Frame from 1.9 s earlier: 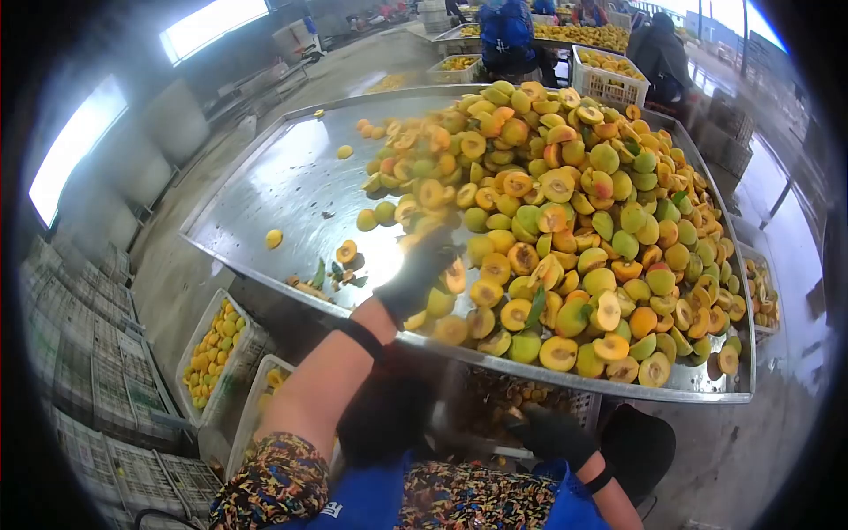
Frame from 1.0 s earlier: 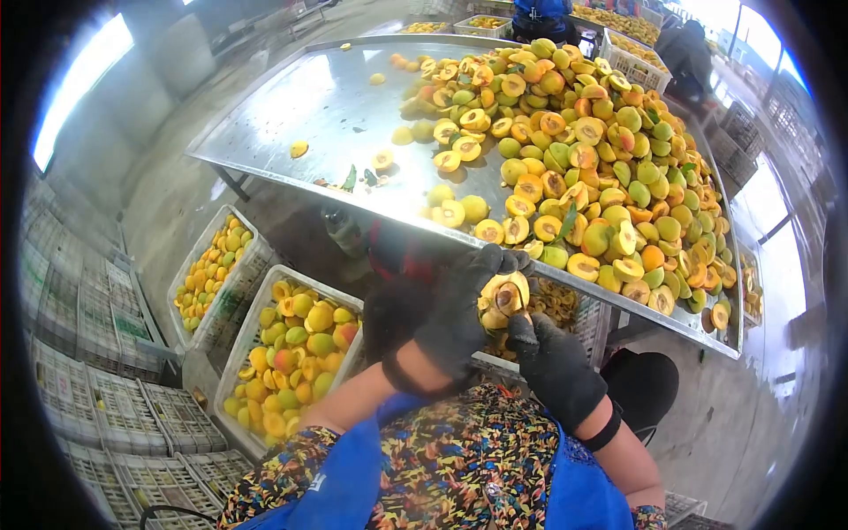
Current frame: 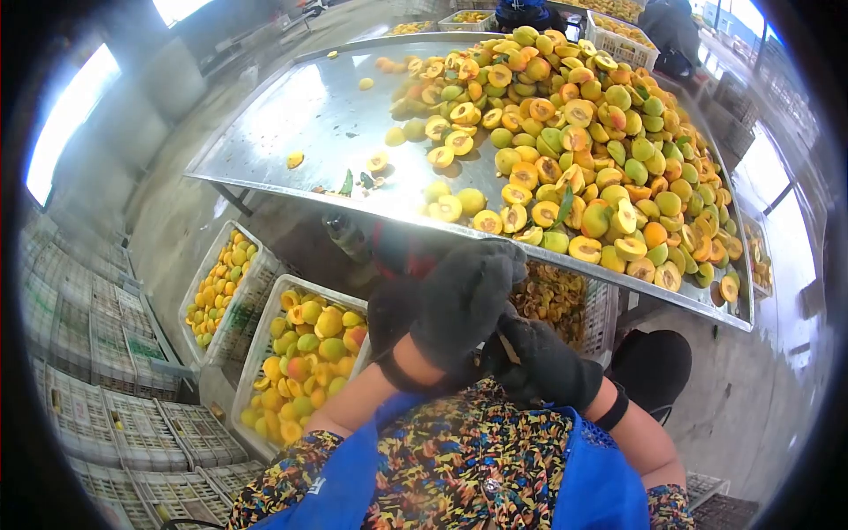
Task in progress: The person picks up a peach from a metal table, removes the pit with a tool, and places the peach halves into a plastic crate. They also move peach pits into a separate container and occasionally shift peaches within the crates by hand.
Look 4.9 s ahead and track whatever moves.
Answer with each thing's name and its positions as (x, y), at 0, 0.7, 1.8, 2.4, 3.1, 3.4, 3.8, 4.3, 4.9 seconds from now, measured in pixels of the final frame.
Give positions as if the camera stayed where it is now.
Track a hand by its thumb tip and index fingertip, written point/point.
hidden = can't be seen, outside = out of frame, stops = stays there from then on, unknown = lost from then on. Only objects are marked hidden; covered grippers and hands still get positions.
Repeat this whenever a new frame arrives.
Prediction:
wooden-handled pitting tool: (507, 344) (501, 305) (504, 332) (548, 329) hidden hidden hidden (523, 309) (563, 301)
yellow peach half: (496, 284) (502, 281) (506, 288) (529, 284) (307, 317) hidden hidden hidden hidden
yellow peach half: (470, 201) (470, 201) (470, 201) (470, 201) (470, 201) (470, 201) (470, 201) (470, 201) (468, 224)
left hand: (504, 262)/(510, 267) (514, 253)/(518, 249) (508, 254)/(522, 265) (530, 258)/(535, 262) (316, 315)/(310, 292) (248, 422)/(240, 416) (295, 452)/(284, 449) (308, 454)/(302, 449) (485, 205)/(493, 191)
right hand: (510, 301)/(485, 358) (505, 306)/(491, 336) (513, 313)/(505, 365) (555, 310)/(558, 351) (545, 304)/(541, 330) (525, 307)/(528, 334) (508, 301)/(513, 327) (521, 305)/(523, 334) (561, 303)/(566, 316)

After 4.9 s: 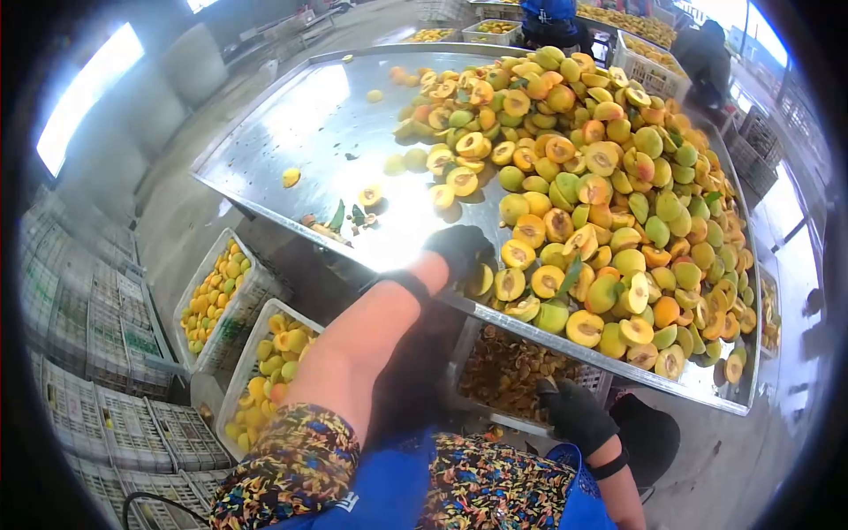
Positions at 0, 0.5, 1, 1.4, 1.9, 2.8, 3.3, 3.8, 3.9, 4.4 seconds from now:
wooden-handled pitting tool: (549, 387) (462, 380) (436, 421) (431, 459) (516, 414) (508, 401) (505, 395) (529, 379) (510, 371) (449, 408)
yellow peach half: (452, 296) (433, 355) (419, 396) (427, 406) (464, 332) (271, 453) hidden hidden hidden hidden
yellow-green peach half: (436, 264) (436, 264) (436, 264) (436, 264) (436, 264) (436, 264) (436, 264) (436, 237) (438, 289) (414, 403)
left hand: (480, 265)/(491, 248) (451, 376)/(450, 334) (397, 382)/(433, 370) (401, 403)/(438, 390) (483, 329)/(488, 311) (275, 461)/(258, 459) (329, 296)/(326, 279) (439, 230)/(451, 216) (442, 286)/(457, 252) (411, 400)/(446, 373)
right hand: (544, 392)/(549, 401) (463, 398)/(468, 405) (424, 435)/(429, 434) (440, 437)/(418, 477) (522, 409)/(498, 436) (464, 405)/(477, 419) (496, 398)/(514, 409) (525, 384)/(526, 393) (508, 384)/(504, 392) (439, 427)/(454, 425)

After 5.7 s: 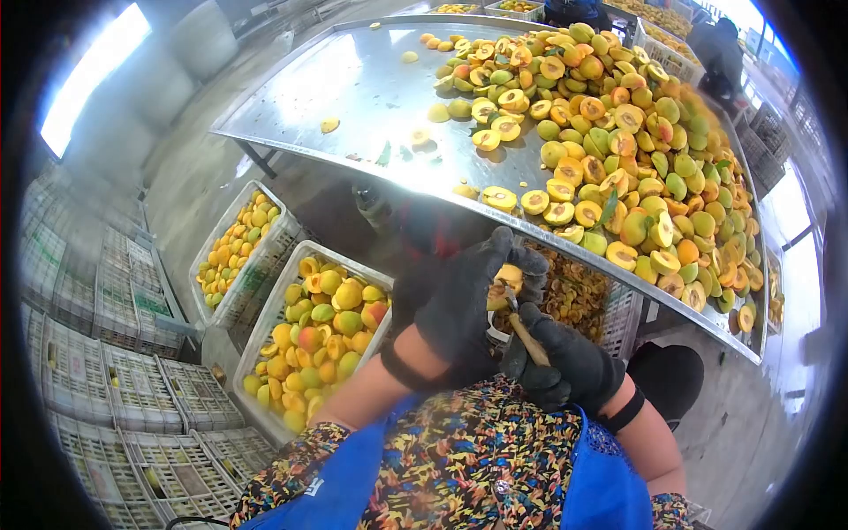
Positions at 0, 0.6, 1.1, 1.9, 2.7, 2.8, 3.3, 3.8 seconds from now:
wooden-handled pitting tool: (525, 333) (529, 341) (546, 328) (599, 317) (580, 310) (577, 310) (563, 305) (599, 275)
yellow-green peach half: (504, 286) (526, 279) (542, 289) (540, 266) hidden hidden hidden hidden
orange peach half: (486, 139) (486, 139) (486, 139) (486, 139) (486, 139) (486, 139) (486, 139) (537, 161)
left hand: (529, 265)/(533, 262) (528, 250)/(540, 265) (557, 263)/(561, 284) (527, 231)/(551, 237) (274, 405)/(257, 400) (282, 403)/(266, 399) (416, 178)/(420, 166) (543, 166)/(540, 151)
right hand: (535, 306)/(514, 368) (534, 309)/(511, 368) (555, 312)/(553, 358) (607, 303)/(591, 327) (505, 314)/(510, 342) (501, 317)/(507, 342) (561, 302)/(564, 329) (596, 280)/(588, 292)

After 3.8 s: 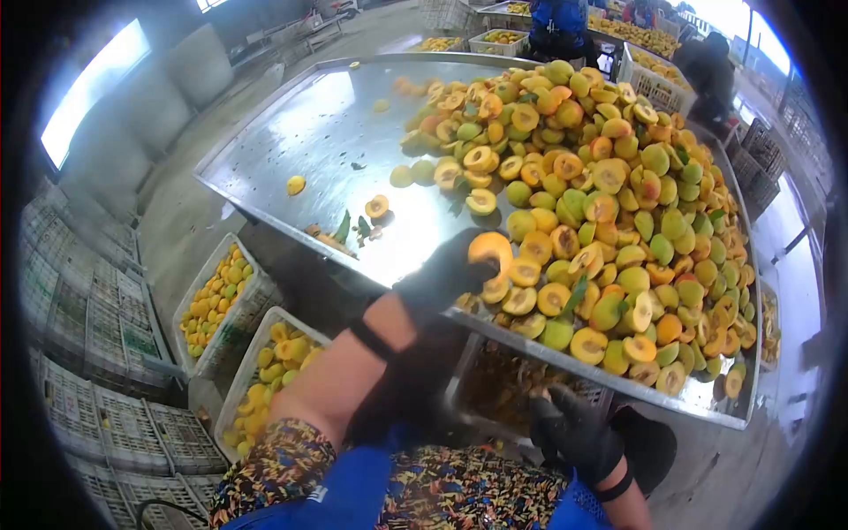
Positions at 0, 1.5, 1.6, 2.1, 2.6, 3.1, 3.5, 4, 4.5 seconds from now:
wooden-handled pitting tool: (543, 395) (412, 439) (414, 440) (405, 441) (411, 452) (417, 461) (422, 468) (527, 442) hidden
orange peach half: (490, 252) (391, 430) (394, 433) (394, 432) (407, 429) (400, 430) (418, 435) (452, 359) (253, 421)
left hand: (492, 266)/(493, 241) (375, 415)/(405, 387) (378, 401)/(412, 392) (398, 415)/(410, 396) (397, 412)/(430, 395) (401, 424)/(424, 404) (429, 411)/(445, 424) (437, 321)/(455, 331) (255, 415)/(249, 402)
right hand: (537, 405)/(531, 410) (414, 456)/(404, 456) (414, 459)/(404, 452) (414, 455)/(399, 462) (424, 449)/(411, 458) (417, 448)/(403, 457) (433, 447)/(414, 488) (538, 421)/(520, 455) (504, 414)/(505, 436)

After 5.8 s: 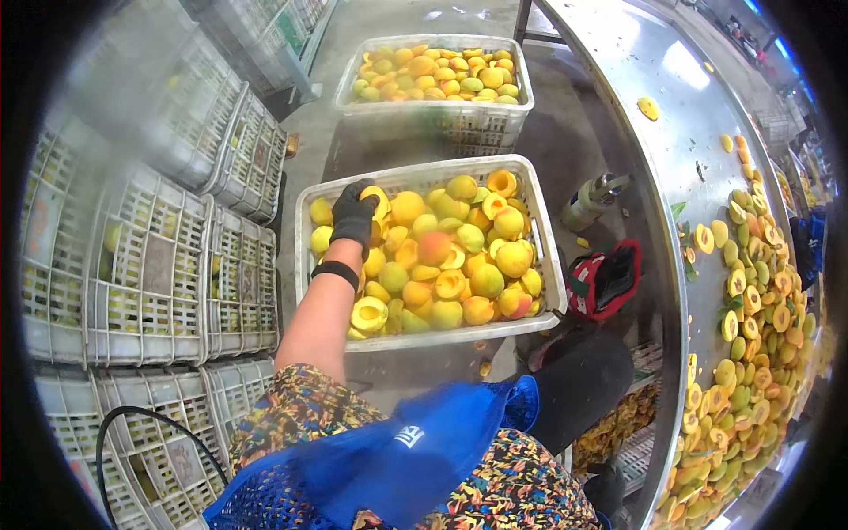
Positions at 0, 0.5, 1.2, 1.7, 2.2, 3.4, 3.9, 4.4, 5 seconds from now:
wooden-handled pitting tool: hidden hidden (622, 484) (639, 498) (663, 516) outside outside (639, 522) hidden
green-skinned peach half: (730, 325) (730, 325) (729, 337) (713, 445) (674, 513) (673, 516) (669, 505) (665, 495) (468, 270)
left hand: (374, 195)/(371, 180) (434, 202)/(432, 187) (725, 356)/(734, 332) (704, 470)/(720, 452) (688, 523)/(700, 509) (700, 521)/(691, 514) (688, 507)/(681, 497) (698, 467)/(689, 483) (450, 245)/(476, 242)
right hand: (600, 471)/(595, 472) (599, 472)/(592, 478) (614, 488)/(628, 472) (661, 513)/(660, 500) (654, 526)/(645, 520) outside (653, 527)/outside (649, 515)/outside (601, 474)/(594, 481)

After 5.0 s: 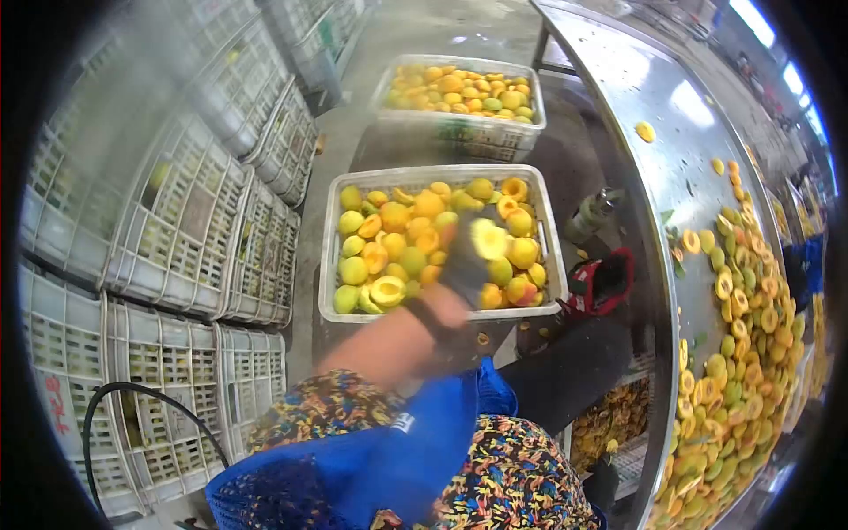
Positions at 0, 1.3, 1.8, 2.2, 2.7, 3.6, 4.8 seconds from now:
wooden-handled pitting tool: hidden hidden (688, 459) (670, 476) hidden hidden (621, 486)
orange peach half with pit: hidden hidden (734, 391) (685, 423) (673, 450) (677, 469) hidden
left hand: (477, 214)/(498, 215) (730, 361)/(738, 349) (729, 410)/(740, 393) (693, 430)/(701, 418) (687, 448)/(691, 443) (698, 459)/(684, 467) (662, 464)/(654, 459)
right hand: (600, 459)/(593, 467) (595, 463)/(593, 463) (678, 471)/(673, 462) (685, 472)/(657, 468) (664, 485)/(639, 480) (658, 484)/(625, 487) (638, 477)/(618, 485)

